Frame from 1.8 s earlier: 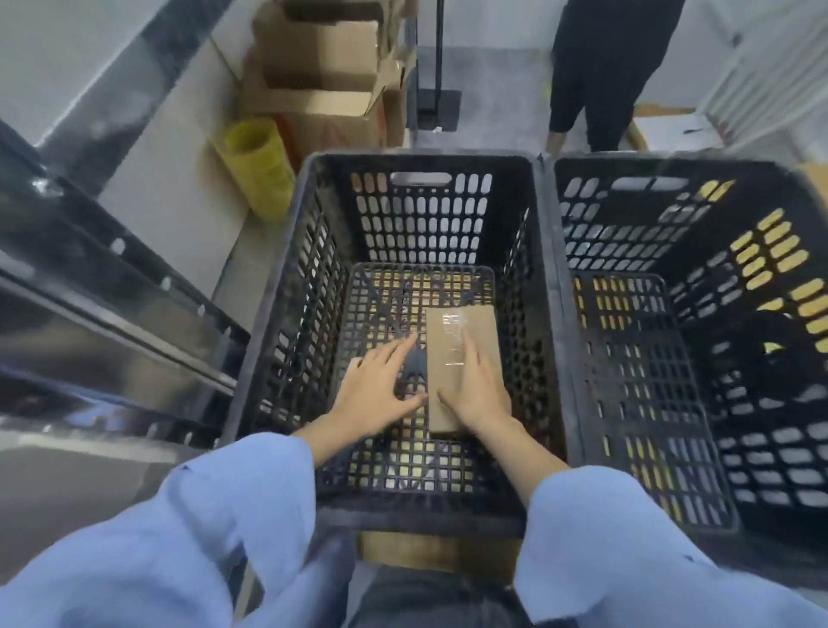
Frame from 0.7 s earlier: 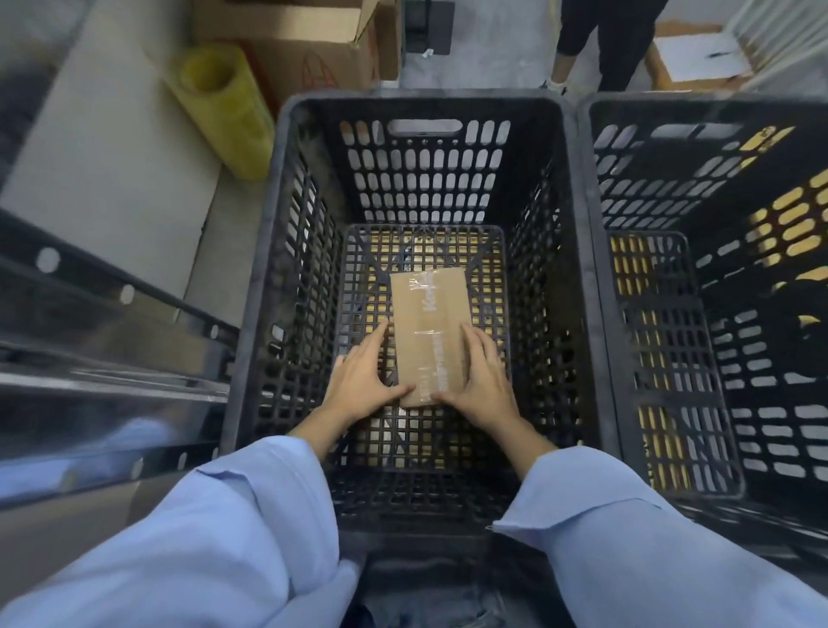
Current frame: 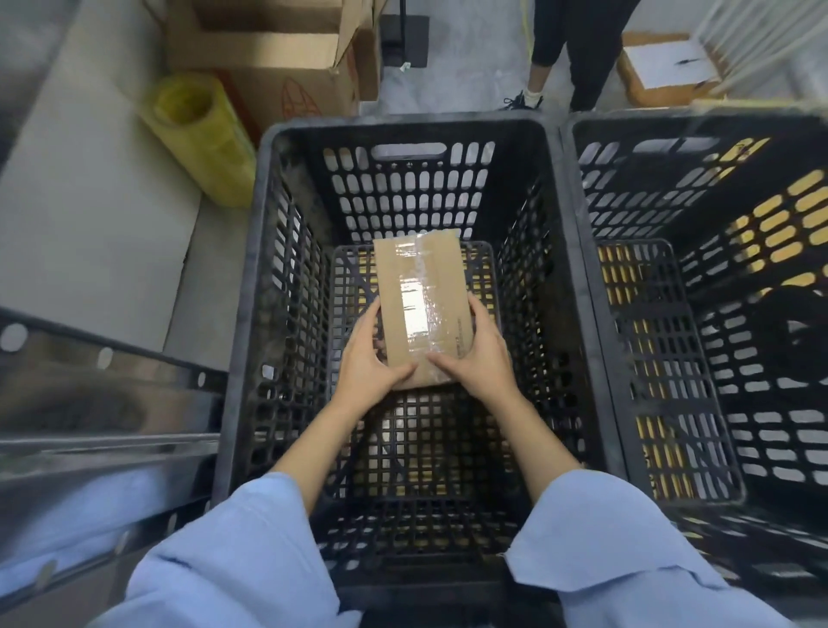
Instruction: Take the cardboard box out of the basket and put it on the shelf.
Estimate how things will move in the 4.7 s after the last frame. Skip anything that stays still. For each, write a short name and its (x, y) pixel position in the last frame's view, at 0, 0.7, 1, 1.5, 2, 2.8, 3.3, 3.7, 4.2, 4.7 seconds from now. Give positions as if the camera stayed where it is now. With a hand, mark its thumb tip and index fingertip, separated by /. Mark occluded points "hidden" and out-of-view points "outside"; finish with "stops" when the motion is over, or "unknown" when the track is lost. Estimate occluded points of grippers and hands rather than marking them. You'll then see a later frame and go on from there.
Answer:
small taped cardboard box with white label and 2-4 sticker: (423, 308) (388, 238) (347, 284) outside hidden hidden hidden outside outside outside
left hand: (418, 366)/(381, 298) (378, 315)/(309, 222) (362, 374)/(236, 298) outside unknown
right hand: (425, 356)/(466, 294) (400, 296)/(449, 196) (365, 340)/(397, 203) outside unknown

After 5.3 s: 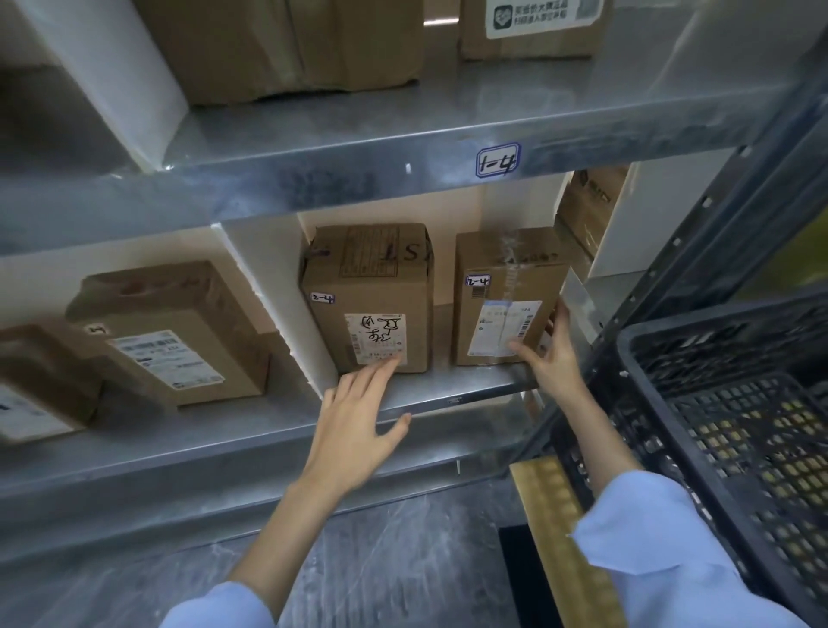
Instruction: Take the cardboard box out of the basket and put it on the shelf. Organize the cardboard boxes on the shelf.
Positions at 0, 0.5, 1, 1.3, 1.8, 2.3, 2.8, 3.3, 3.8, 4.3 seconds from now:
left hand: (409, 409)/(400, 353) (392, 334)/(377, 271) (390, 335)/(374, 279) (395, 339)/(374, 280) (408, 287)/(382, 186) (350, 29)/outside (316, 26)/outside (332, 58)/outside outside unknown
right hand: (509, 343)/(547, 296) (506, 348)/(555, 299) (513, 334)/(551, 286) (515, 334)/(561, 286) (555, 290)/(604, 223) (616, 34)/outside outside (562, 31)/outside outside unknown

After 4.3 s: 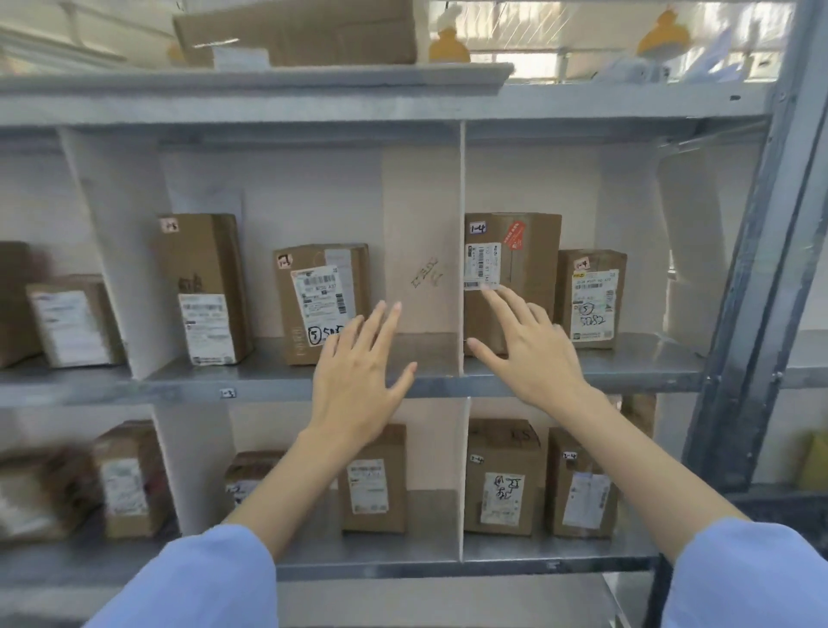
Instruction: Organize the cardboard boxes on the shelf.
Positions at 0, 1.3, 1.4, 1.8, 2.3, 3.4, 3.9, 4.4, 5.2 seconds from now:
left hand: (413, 360)/(393, 304) (224, 364)/(201, 301) (224, 363)/(202, 300) (212, 367)/(200, 319) (235, 483)/(228, 443) (250, 514)/(247, 471) (227, 509)/(226, 474) (132, 548)/(138, 495) outside
right hand: (471, 335)/(485, 281) (332, 347)/(344, 283) (332, 346)/(344, 284) (333, 364)/(347, 320) (343, 476)/(358, 436) (387, 510)/(384, 454) (342, 502)/(361, 459) (226, 516)/(258, 457) (68, 519)/(105, 457)

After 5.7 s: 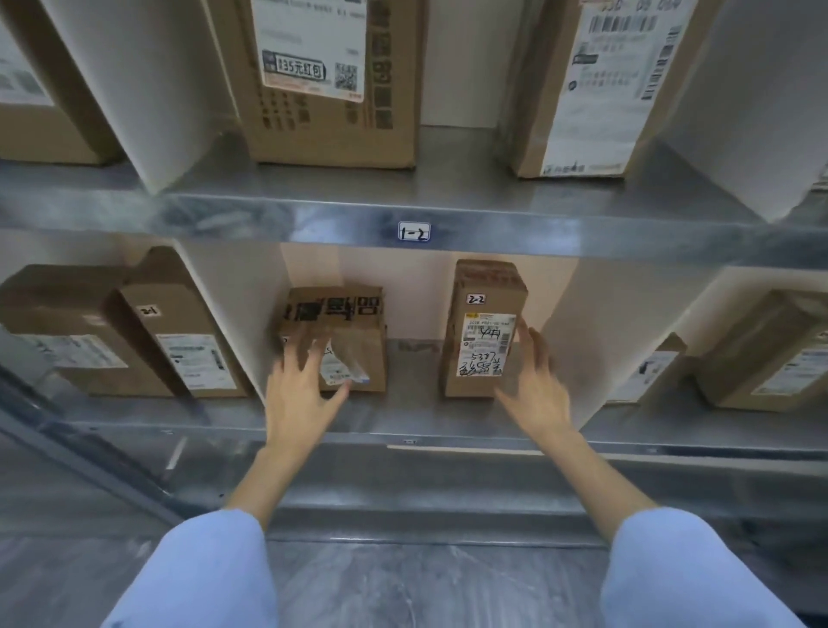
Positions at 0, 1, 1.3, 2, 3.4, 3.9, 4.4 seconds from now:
left hand: (347, 384)/(324, 342) (353, 359)/(328, 313) (363, 299)/(334, 249) (350, 155)/outside (89, 130)/outside outside outside
right hand: (490, 386)/(519, 320) (508, 363)/(524, 321) (549, 305)/(568, 286) (588, 158)/outside (348, 138)/outside outside outside

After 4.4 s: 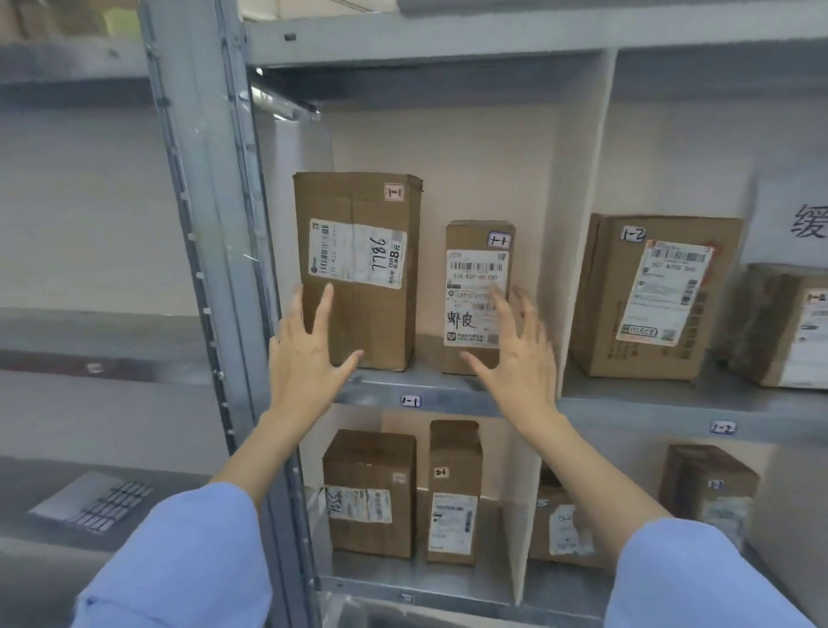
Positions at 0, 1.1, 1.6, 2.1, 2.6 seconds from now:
left hand: (361, 349)/(325, 285) (367, 369)/(331, 313) (367, 481)/(346, 430) (367, 500)/(355, 451) (364, 502)/(355, 457)
right hand: (461, 351)/(496, 283) (466, 380)/(487, 320) (434, 483)/(446, 438) (458, 502)/(471, 438) (469, 501)/(475, 442)

